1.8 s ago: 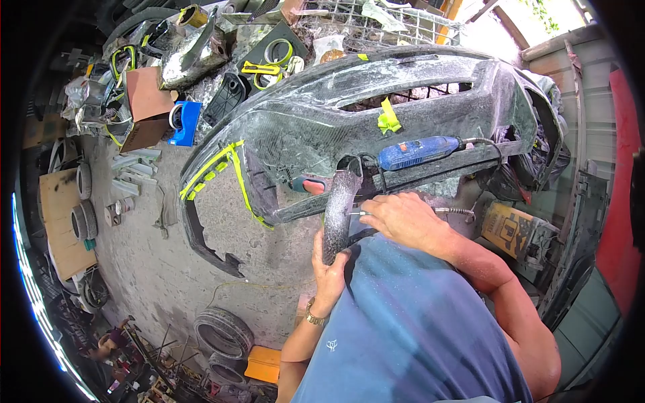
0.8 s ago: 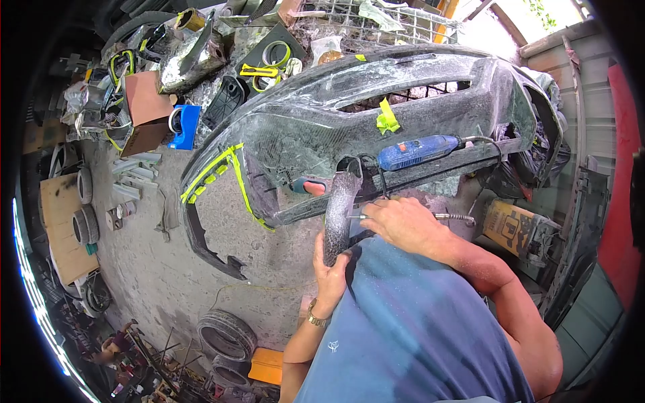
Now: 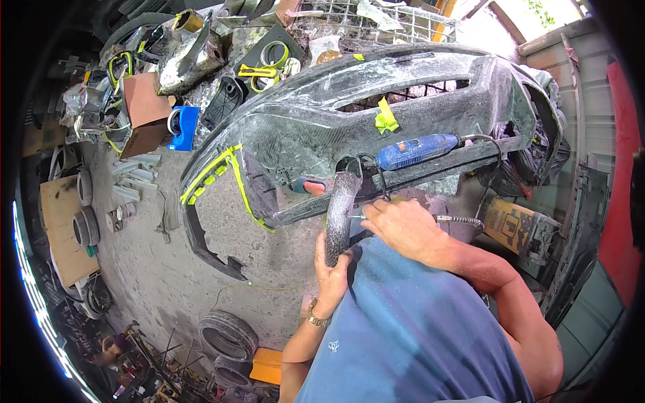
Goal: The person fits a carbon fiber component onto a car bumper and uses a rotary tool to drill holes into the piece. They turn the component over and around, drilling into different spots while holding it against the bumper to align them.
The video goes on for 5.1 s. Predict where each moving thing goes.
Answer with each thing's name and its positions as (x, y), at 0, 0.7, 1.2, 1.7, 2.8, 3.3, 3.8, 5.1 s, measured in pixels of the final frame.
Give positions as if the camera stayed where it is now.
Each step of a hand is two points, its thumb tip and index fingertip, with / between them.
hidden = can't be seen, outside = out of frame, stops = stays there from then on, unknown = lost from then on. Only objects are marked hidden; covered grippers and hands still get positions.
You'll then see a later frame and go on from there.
curved carbon fiber component: (340, 216) (339, 215) (339, 215) (323, 221) (297, 185) (313, 190) (323, 171) (329, 150)
rotary tool flex-shaft handpiece: (402, 218) (401, 214) (401, 213) (392, 171) (379, 163) (397, 201) (404, 189) (391, 181)
left hand: (348, 253)/(335, 228) (348, 252)/(328, 225) (348, 252)/(329, 225) (332, 260)/(312, 229) (266, 212)/(261, 206) (303, 199)/(284, 205) (310, 169)/(293, 172) (326, 143)/(308, 141)
right hand: (366, 224)/(375, 214) (367, 225)/(374, 214) (367, 225)/(374, 214) (372, 181)/(374, 169) (357, 169)/(363, 155) (367, 203)/(375, 194) (379, 187)/(382, 176) (360, 173)/(369, 168)

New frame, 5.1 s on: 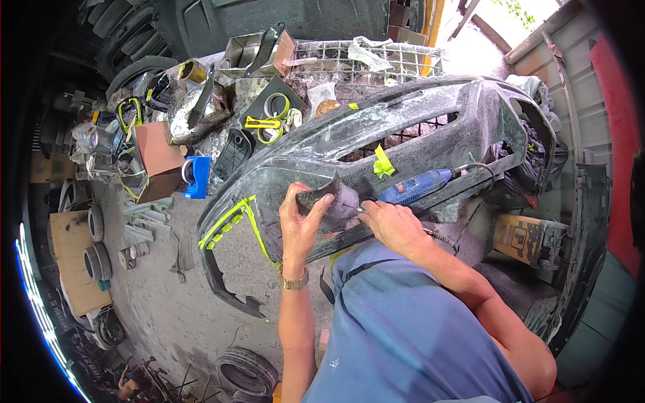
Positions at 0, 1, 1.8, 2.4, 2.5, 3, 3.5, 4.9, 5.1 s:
curved carbon fiber component: (334, 203) (339, 205) (340, 206) (340, 206) (340, 206) (341, 206) (342, 208) (309, 264) (304, 267)
rotary tool flex-shaft handpiece: (391, 222) (395, 221) (395, 222) (395, 223) (396, 224) (393, 223) (401, 222) (383, 226) (370, 239)

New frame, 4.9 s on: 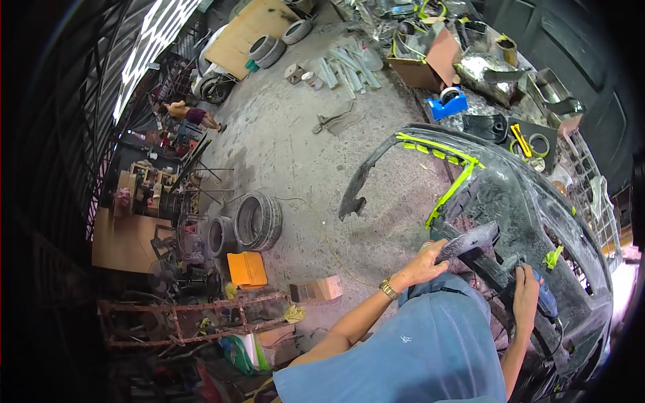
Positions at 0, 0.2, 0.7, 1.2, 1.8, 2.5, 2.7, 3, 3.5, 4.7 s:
curved carbon fiber component: (468, 243) (467, 240) (472, 242) (479, 235) stops
rotary tool flex-shaft handpiece: (523, 284) (513, 280) (498, 286) (495, 284) (498, 280) stops
left hand: (450, 262)/(450, 242) (453, 264)/(455, 242) (452, 260)/(456, 250) (461, 249)/(464, 242) (463, 250)/(460, 243) (462, 251)/(458, 243) (462, 251)/(458, 243) (460, 251)/(458, 242) stops
right hand: (519, 271)/(520, 268) (510, 270)/(513, 259) (489, 272)/(496, 268) (485, 262)/(490, 268) (487, 257)/(492, 263) (489, 260)/(493, 266) (486, 258)/(491, 263) stops

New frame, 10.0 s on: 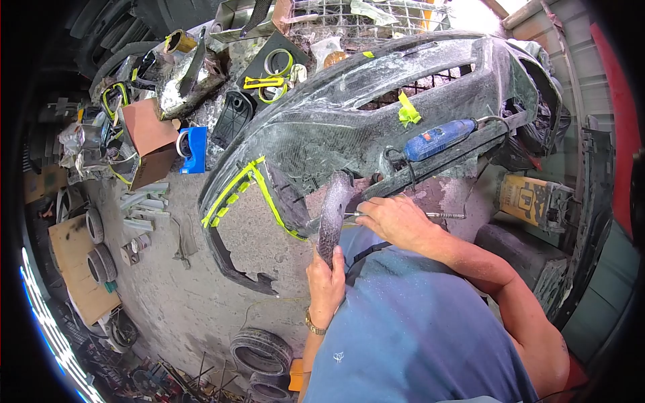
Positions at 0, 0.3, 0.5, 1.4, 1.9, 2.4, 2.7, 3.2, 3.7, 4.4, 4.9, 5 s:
curved carbon fiber component: (333, 216) (333, 215) (331, 216) (306, 181) (321, 189) (331, 199) (319, 206) (332, 205) (319, 209) (324, 211) stops
rotary tool flex-shaft handpiece: (391, 214) (391, 205) (394, 213) (378, 158) (379, 145) (331, 136) (405, 141) (408, 215) (422, 210) (399, 216) stops
left hand: (338, 248)/(329, 243) (338, 248)/(328, 243) (334, 249)/(326, 244) (312, 243)/(308, 218) (324, 261)/(280, 207) (295, 202)/(312, 192) (287, 218)/(297, 200) (334, 219)/(337, 212) (325, 228)/(315, 216) (336, 228)/(329, 219) stops
right hand: (361, 222)/(369, 214) (361, 216)/(367, 207) (362, 220)/(368, 212) (352, 131)/(354, 128) (344, 136)/(325, 110) (295, 155)/(291, 134) (387, 139)/(387, 123) (378, 225)/(383, 212) (396, 217)/(401, 208) (367, 227)/(376, 217) stops

